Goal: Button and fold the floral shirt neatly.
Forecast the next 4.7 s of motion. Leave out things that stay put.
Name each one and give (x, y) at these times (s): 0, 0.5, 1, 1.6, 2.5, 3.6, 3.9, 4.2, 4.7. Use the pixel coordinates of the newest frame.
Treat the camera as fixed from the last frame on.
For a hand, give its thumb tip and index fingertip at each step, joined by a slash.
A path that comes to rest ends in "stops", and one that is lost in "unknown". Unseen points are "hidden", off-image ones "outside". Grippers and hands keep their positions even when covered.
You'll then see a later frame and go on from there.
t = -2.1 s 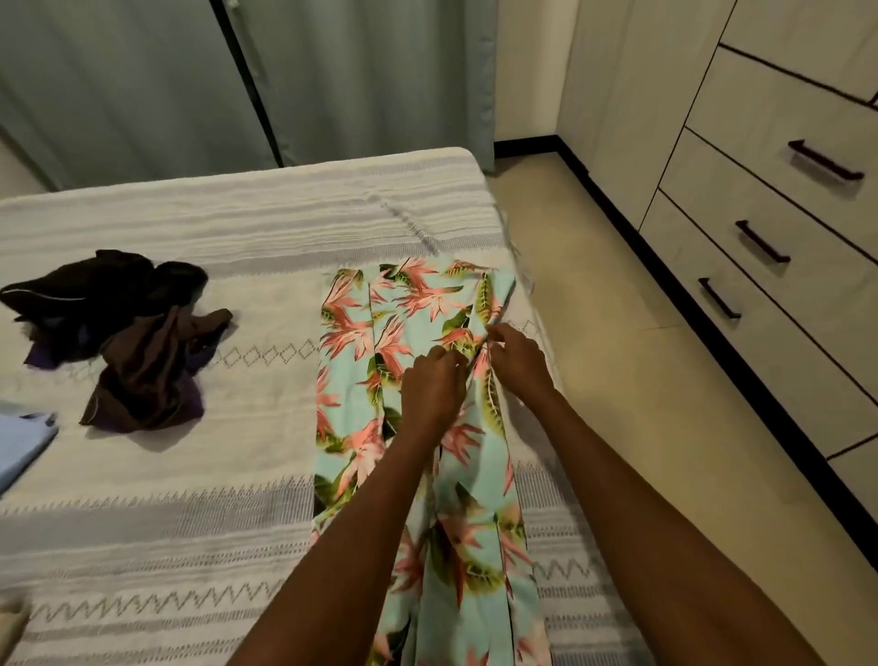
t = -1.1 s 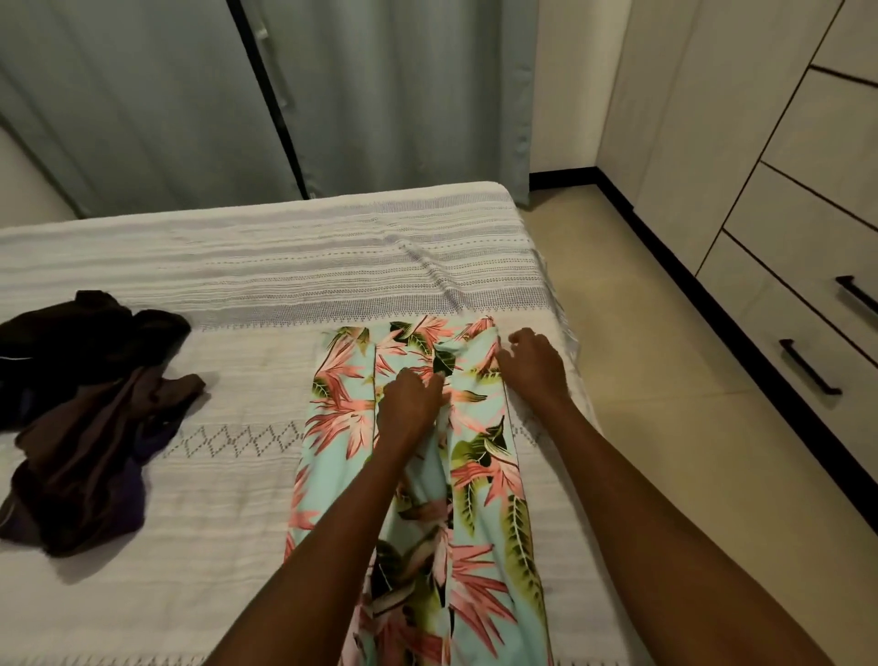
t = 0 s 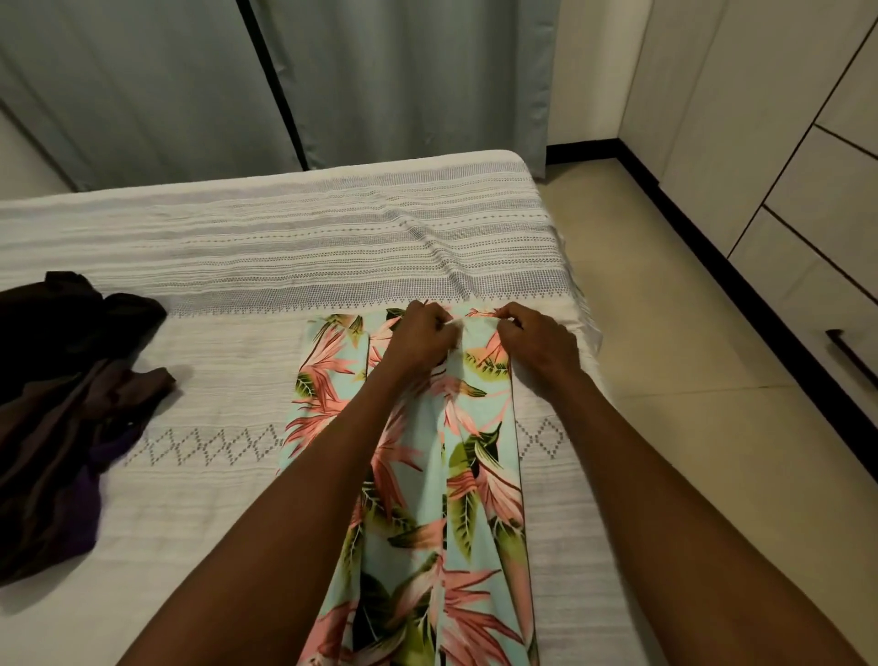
mint floral shirt: (418, 508) (415, 492) (412, 541) outside outside outside outside outside hidden
left hand: (459, 325)/(448, 334) (417, 334)/(434, 324) (434, 332)/(432, 349) (454, 554)/(424, 570) outside outside outside outside outside
right hand: (502, 320)/(498, 321) (482, 312)/(505, 305) (487, 359)/(511, 393) (499, 531)/(530, 541) outside outside outside outside unknown

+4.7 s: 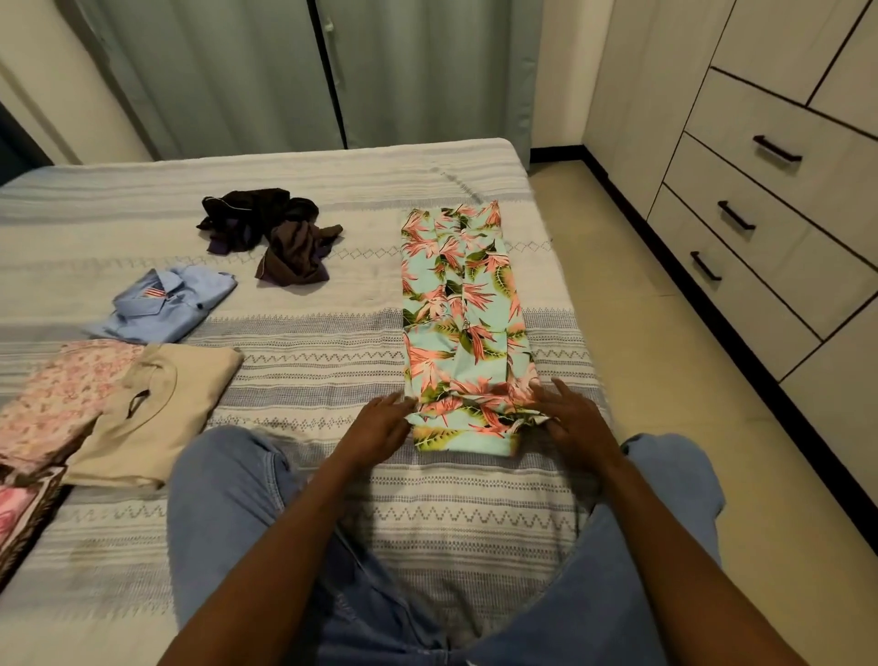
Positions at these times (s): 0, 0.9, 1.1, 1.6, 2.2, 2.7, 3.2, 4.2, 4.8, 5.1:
mint floral shirt: (464, 323) (464, 318) (464, 299) (460, 289) (459, 281) (460, 272) (461, 270) (450, 259) (458, 341) (460, 354)
left hand: (410, 424)/(415, 407) (405, 304)/(411, 308) (408, 262)/(411, 271) (409, 223)/(406, 230) (433, 243)/(421, 239) (436, 331)/(419, 303) (416, 323)/(409, 323) (334, 127)/(335, 141) (379, 260)/(374, 277) (383, 298)/(381, 304)
right hand: (546, 423)/(527, 402) (519, 306)/(509, 306) (512, 264)/(507, 264) (495, 224)/(495, 221) (480, 247)/(484, 238) (481, 327)/(493, 300) (525, 337)/(516, 321) (573, 124)/(570, 113) (523, 244)/(517, 244) (529, 284)/(522, 282)

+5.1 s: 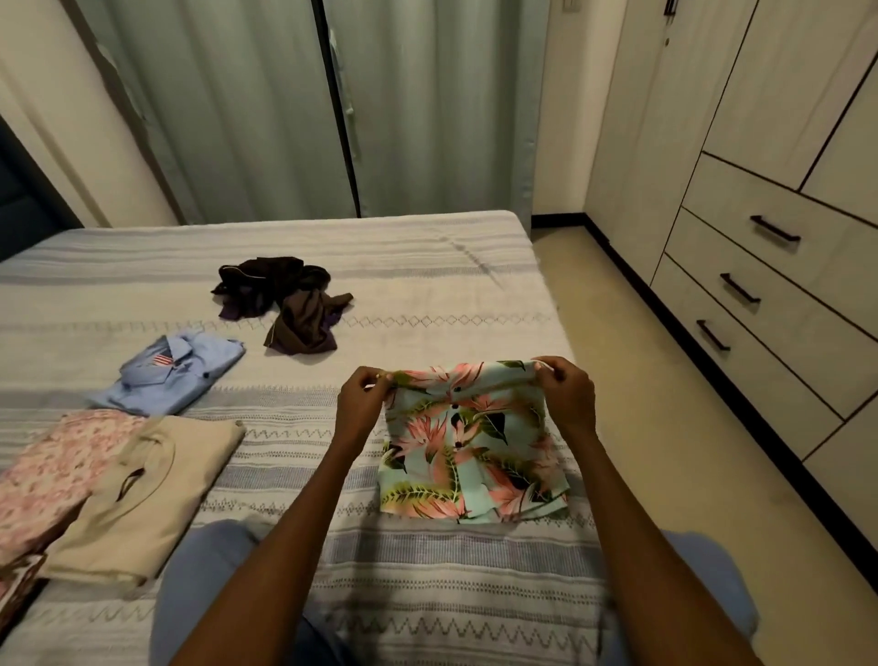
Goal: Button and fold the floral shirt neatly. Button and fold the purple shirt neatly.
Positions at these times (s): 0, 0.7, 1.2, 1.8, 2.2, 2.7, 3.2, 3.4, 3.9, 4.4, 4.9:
mint floral shirt: (469, 442) (471, 466) (468, 465) (465, 471) (373, 396) (205, 319) (169, 356) (166, 354) (161, 365) stops
purple shirt with brown lining: (302, 320) (302, 320) (302, 320) (302, 320) (302, 320) (302, 320) (302, 320) (302, 320) (301, 313) (336, 348) (403, 430)
left hand: (391, 381)/(390, 387) (444, 462)/(441, 450) (438, 461)/(432, 443) (424, 431)/(421, 425) (330, 380)/(322, 371) (145, 319)/(143, 317) (173, 385)/(173, 385) (180, 384)/(176, 383) (255, 377)/(257, 374) (314, 413)/(313, 407) (401, 462)/(404, 457)
right hand: (541, 368)/(533, 366) (497, 452)/(497, 442) (466, 464)/(472, 436) (482, 419)/(485, 413) (389, 350)/(392, 343) (208, 276)/(207, 275) (223, 371)/(204, 352) (230, 366)/(211, 343) (321, 359)/(317, 353) (383, 413)/(374, 407) (431, 467)/(444, 489)

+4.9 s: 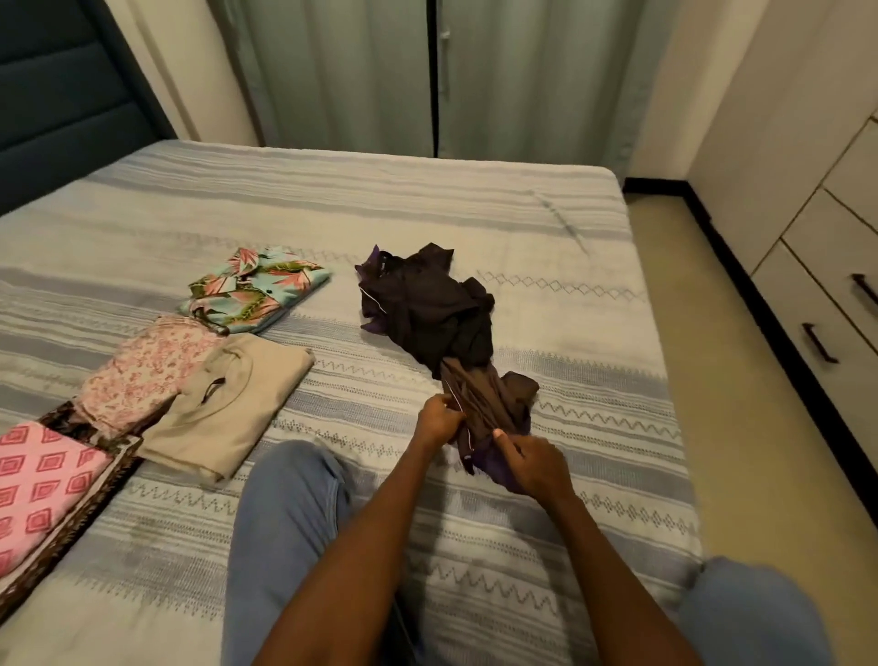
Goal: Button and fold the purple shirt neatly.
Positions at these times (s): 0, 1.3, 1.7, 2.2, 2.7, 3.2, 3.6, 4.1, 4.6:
purple shirt with brown lining: (477, 391) (434, 387) (434, 387) (434, 387) (434, 387) (429, 326) (439, 374) (470, 421) (478, 452)
black garment: (442, 313) (409, 315) (380, 340) (317, 357) (306, 308) stops
left hand: (462, 420)/(465, 415) (407, 342)/(363, 296) (351, 322)/(360, 322) unknown
right hand: (495, 431)/(502, 455) (426, 275)/(405, 276) (401, 335)/(426, 308) (341, 304)/(314, 288) (378, 314)/(361, 305) (426, 374)/(440, 346) (465, 368)/(463, 364) (471, 344)/(459, 375) (479, 377)/(481, 354)

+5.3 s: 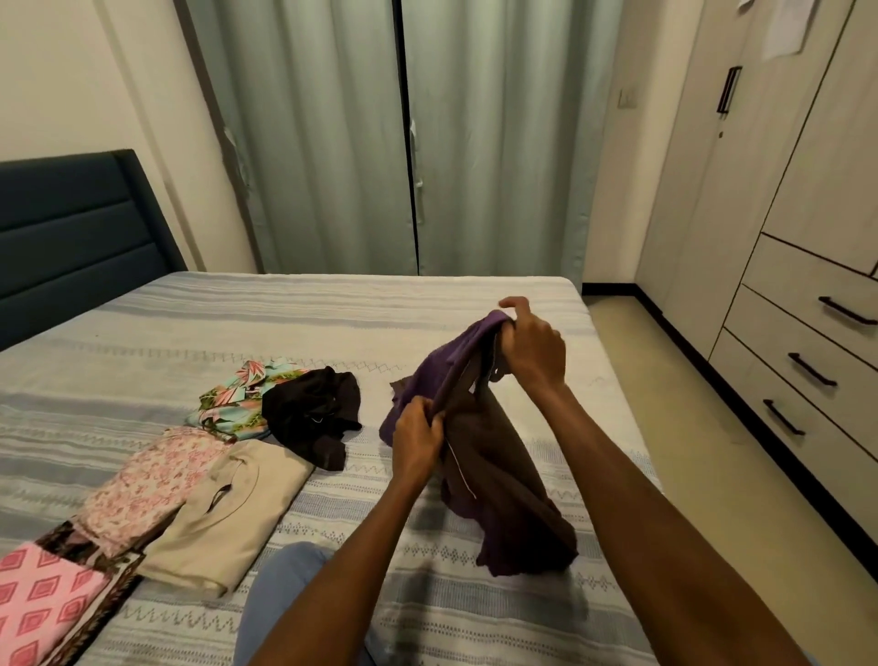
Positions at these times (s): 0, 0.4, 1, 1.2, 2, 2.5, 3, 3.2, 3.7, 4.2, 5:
purple shirt with brown lining: (480, 446) (494, 347) (565, 185) (558, 153) (563, 151) (527, 442) (513, 438) (509, 443) (508, 454) (511, 440) (511, 444)
left hand: (439, 413)/(436, 413) (427, 224)/(428, 222) outside outside outside (469, 353)/(454, 368) (451, 404)/(441, 411) (457, 417)/(458, 412) (483, 443)/(478, 441) (489, 424)/(485, 429) (494, 421)/(492, 428)
right hand: (511, 318)/(505, 302) (610, 194)/(599, 192) outside outside outside (539, 364)/(533, 352) (525, 413)/(522, 407) (527, 423)/(521, 423) (518, 444)/(514, 439) (502, 431)/(501, 432) (497, 431)/(494, 429)

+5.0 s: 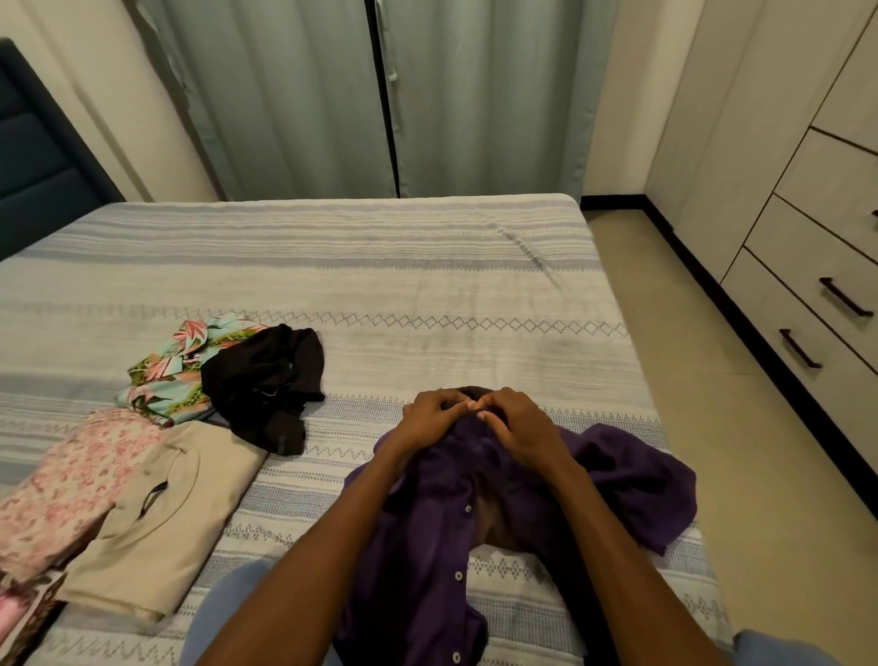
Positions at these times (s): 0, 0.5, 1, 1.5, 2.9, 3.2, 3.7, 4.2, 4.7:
left hand: (476, 402)/(475, 409) (471, 402)/(476, 411) (472, 410)/(475, 412) (489, 423)/(482, 420) (451, 445)/(454, 438) (457, 453)/(452, 449) (466, 442)/(466, 443) (474, 444)/(481, 446) (474, 447)/(467, 439)
right hand: (480, 415)/(477, 410) (483, 406)/(480, 400) (482, 412)/(478, 405) (489, 419)/(487, 420) (488, 465)/(499, 458) (496, 457)/(495, 448) (494, 448)/(503, 444) (488, 444)/(489, 441) (485, 442)/(480, 441)

